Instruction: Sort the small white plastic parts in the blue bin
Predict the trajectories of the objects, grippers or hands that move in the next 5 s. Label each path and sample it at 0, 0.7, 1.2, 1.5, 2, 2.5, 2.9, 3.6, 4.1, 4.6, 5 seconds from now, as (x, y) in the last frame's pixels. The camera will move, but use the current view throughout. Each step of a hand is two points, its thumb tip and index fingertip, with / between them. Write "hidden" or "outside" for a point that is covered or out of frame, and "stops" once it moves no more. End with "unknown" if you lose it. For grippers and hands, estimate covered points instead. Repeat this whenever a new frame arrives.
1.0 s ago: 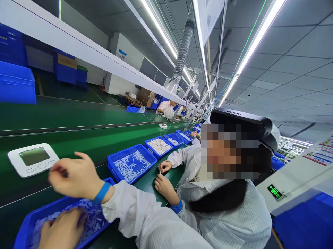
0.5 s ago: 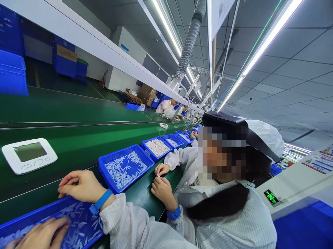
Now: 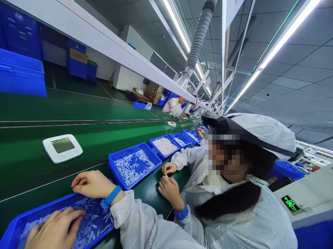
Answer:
small white plastic part: hidden hidden hidden hidden (68, 203) (75, 204) hidden hidden hidden (71, 201) (74, 202)
left hand: (75, 217)/(84, 217) (74, 216)/(83, 214) (72, 218)/(80, 219) (70, 218)/(74, 215) (65, 212)/(72, 215) (75, 206)/(76, 210) (60, 204)/(72, 201) (68, 207)/(74, 206) (67, 207)/(73, 206) (68, 207)/(75, 201) (68, 203)/(78, 201)
right hand: (73, 192)/(72, 189) (71, 188)/(73, 181) (124, 202)/(119, 201) (77, 205)/(77, 207) (74, 199)/(70, 204) (78, 202)/(74, 204) (83, 194)/(76, 188) (80, 207)/(74, 211) (71, 210)/(69, 215) (127, 181)/(117, 191) (81, 199)/(72, 207)

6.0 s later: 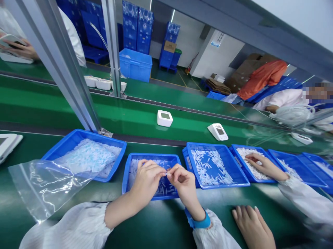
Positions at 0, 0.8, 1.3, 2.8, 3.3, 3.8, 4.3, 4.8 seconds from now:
small white plastic part: (167, 172) (167, 175) (167, 174) (167, 177) (169, 176) (169, 178) stops
left hand: (163, 171)/(167, 176) (162, 175)/(168, 179) (161, 175)/(169, 179) (160, 178)/(168, 183) (161, 175)/(169, 177) (161, 176)/(167, 180) (167, 180)/(170, 184) (167, 182)/(167, 189)
right hand: (168, 174)/(174, 183) (169, 180)/(167, 192) (168, 174)/(173, 188) (166, 179)/(171, 191) (171, 176)/(167, 182) (171, 179)/(167, 187) (174, 178)/(170, 182) (173, 177)/(174, 189)

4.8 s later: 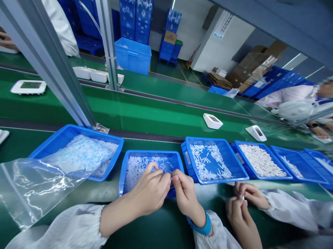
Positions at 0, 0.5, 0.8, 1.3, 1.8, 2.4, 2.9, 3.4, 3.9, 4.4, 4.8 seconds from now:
left hand: (167, 182)/(167, 189) (167, 181)/(168, 187) (166, 174)/(166, 184) (167, 173)/(166, 183) outside (209, 217)/(221, 213) (212, 202)/(213, 201) (204, 205)/(213, 204) (212, 207)/(211, 199) (203, 202)/(204, 201) (198, 202)/(202, 204)
right hand: (174, 176)/(175, 188) (171, 175)/(174, 186) (173, 175)/(171, 183) (171, 174)/(167, 177) outside (248, 217)/(237, 219) outside (258, 211)/(232, 195) (252, 218)/(233, 199) (241, 211)/(234, 203) (229, 206)/(232, 200)

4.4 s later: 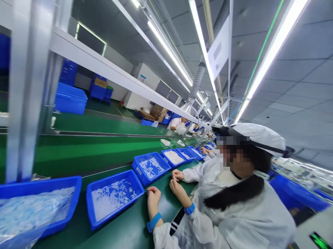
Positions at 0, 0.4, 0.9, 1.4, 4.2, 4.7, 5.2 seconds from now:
clear zip bag of plastic parts: (23, 225) (23, 225) (23, 225) hidden (14, 224) (28, 217) (40, 211)
left hand: (156, 195)/(156, 194) (153, 197)/(156, 196) (153, 194)/(153, 192) (148, 195)/(151, 195) outside unknown

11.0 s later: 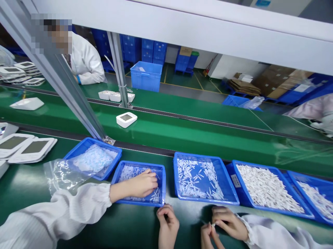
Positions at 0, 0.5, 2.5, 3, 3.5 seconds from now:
shallow blue bin of small translucent parts: (139, 183) (134, 184) (136, 188) (139, 190) (130, 197)
left hand: (153, 190)/(153, 190) (149, 195)/(149, 193) (138, 186)/(143, 188) (155, 190)/(157, 190) (150, 187)/(151, 193)
right hand: (213, 226)/(212, 212) (194, 230)/(193, 225) (228, 240)/(213, 232) (238, 234)/(226, 231) (228, 242)/(211, 235)

